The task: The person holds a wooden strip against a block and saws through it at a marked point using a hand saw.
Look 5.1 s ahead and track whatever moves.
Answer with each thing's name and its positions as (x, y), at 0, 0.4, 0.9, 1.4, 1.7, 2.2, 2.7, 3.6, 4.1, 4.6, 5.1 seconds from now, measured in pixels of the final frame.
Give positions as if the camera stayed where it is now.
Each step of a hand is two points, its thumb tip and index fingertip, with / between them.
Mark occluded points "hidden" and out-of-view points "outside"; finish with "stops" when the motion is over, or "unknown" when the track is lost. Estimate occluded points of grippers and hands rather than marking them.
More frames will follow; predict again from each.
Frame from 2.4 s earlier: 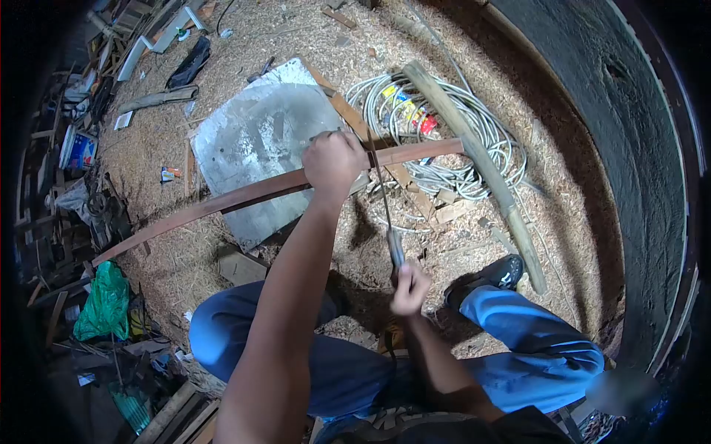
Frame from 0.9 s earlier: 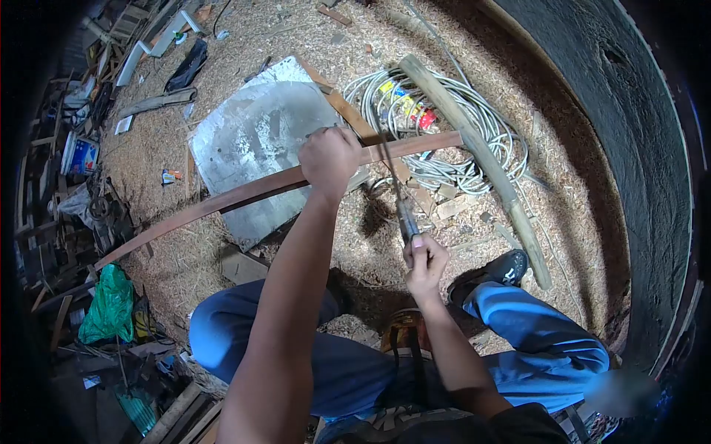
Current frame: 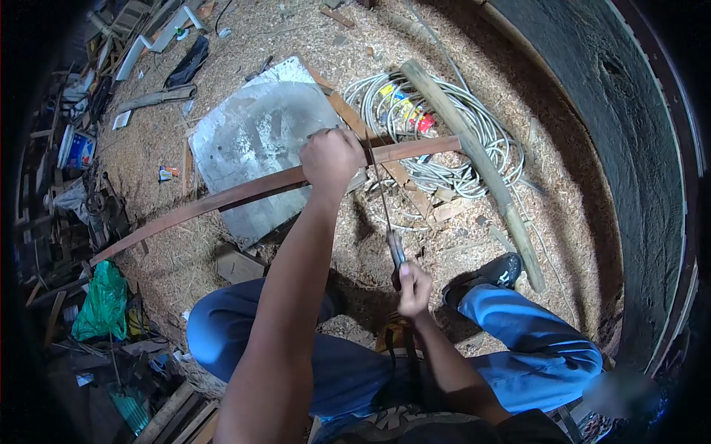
hand saw: (389, 220) (387, 218) (391, 227) (385, 200) (388, 225) (387, 210) (380, 183) (385, 202) (393, 228) (389, 219) (384, 196)
right hand: (403, 263)/(400, 278) (405, 261)/(398, 278) (408, 272)/(403, 287) (402, 235)/(399, 255) (403, 264)/(399, 280) (412, 253)/(403, 262) (411, 223)/(399, 245) (409, 241)/(404, 262) (412, 262)/(408, 283) (410, 260)/(402, 279) (405, 233)/(402, 255)

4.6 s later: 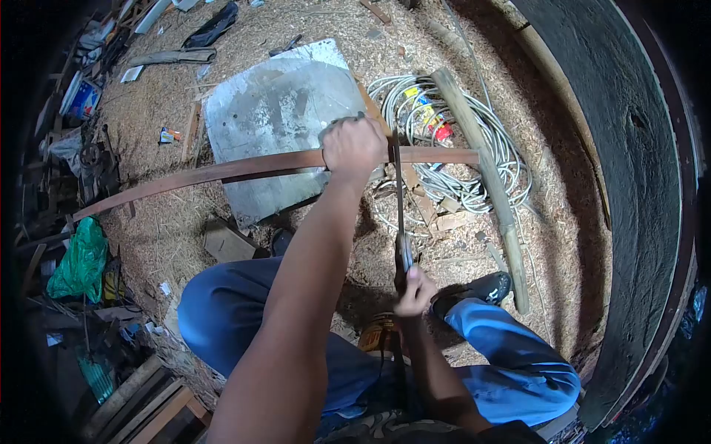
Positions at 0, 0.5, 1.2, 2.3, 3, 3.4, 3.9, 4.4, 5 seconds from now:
hand saw: (401, 220) (401, 196) (400, 231) (401, 215) (400, 190) (399, 187) (401, 190) (404, 223) (403, 207)
right hand: (416, 264)/(404, 282) (416, 237)/(408, 258) (412, 274)/(403, 290) (415, 259)/(408, 279) (415, 237)/(405, 257) (416, 234)/(407, 254) (419, 229)/(411, 252) (422, 265)/(411, 285) (420, 247)/(411, 267)

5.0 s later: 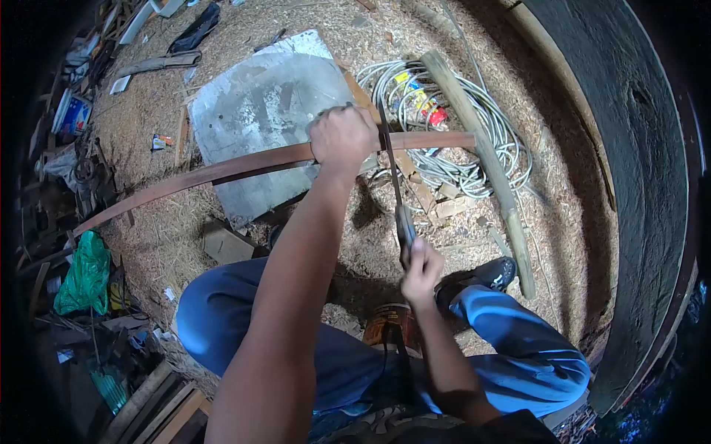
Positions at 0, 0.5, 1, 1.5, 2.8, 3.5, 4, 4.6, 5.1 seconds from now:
hand saw: (398, 196) (397, 186) (400, 202) (402, 223) (398, 204) (399, 222) (397, 213) (419, 190) (453, 183)
right hand: (418, 237)/(410, 258) (419, 231)/(411, 253) (419, 245)/(411, 266) (420, 264)/(413, 285) (422, 254)/(409, 249) (414, 274)/(405, 275) (418, 262)/(409, 271) (445, 238)/(424, 255) (469, 230)/(445, 239)

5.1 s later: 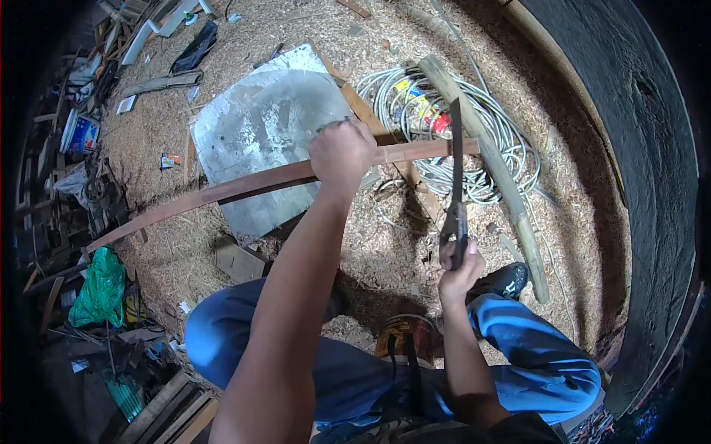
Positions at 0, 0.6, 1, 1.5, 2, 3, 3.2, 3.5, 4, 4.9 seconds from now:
hand saw: (457, 193) (465, 191) (463, 191) (409, 213) (403, 224) (402, 229) (399, 203) (400, 215) (398, 195) (399, 208)
right hand: (474, 241)/(451, 251) (473, 236)/(455, 249) (474, 236)/(456, 251) (426, 261)/(418, 280) (420, 273)/(416, 292) (422, 276)/(414, 294) (423, 251)/(415, 272) (422, 261)/(417, 280) (418, 235)/(413, 257) (416, 252)/(410, 272)

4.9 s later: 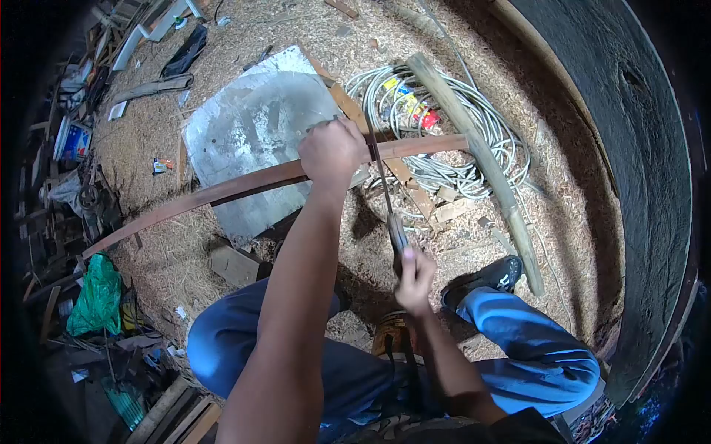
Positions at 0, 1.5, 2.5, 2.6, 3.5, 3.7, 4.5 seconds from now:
hand saw: (389, 204) (389, 198) (393, 214) (395, 228) (392, 220) (387, 195) (387, 196)
right hand: (407, 248)/(402, 268) (409, 241)/(406, 261) (410, 256)/(406, 277) (413, 266)/(409, 286) (416, 266)/(410, 285) (412, 237)/(399, 254) (408, 245)/(402, 238)

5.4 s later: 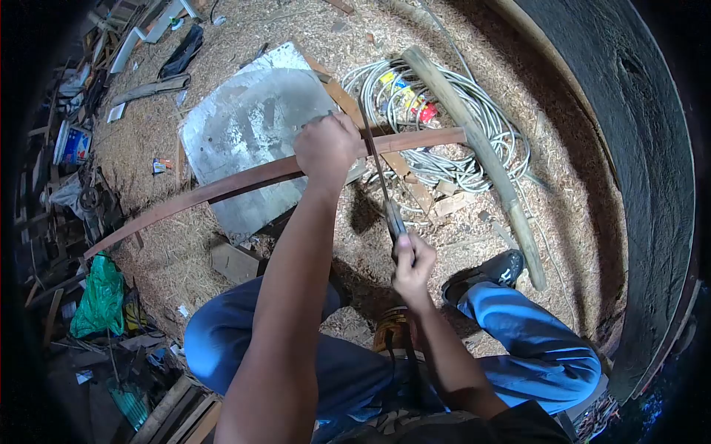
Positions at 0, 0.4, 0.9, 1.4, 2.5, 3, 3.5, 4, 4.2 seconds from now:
hand saw: (384, 192) (384, 194) (389, 214) (391, 220) (384, 192) (391, 220) (394, 226) (391, 219) (385, 194)
right hand: (401, 234)/(405, 257) (401, 233)/(402, 257) (404, 257)/(404, 277) (412, 263)/(405, 282) (399, 223)/(396, 252) (408, 250)/(404, 278) (412, 260)/(406, 287) (406, 248)/(400, 276) (400, 227)/(394, 254)

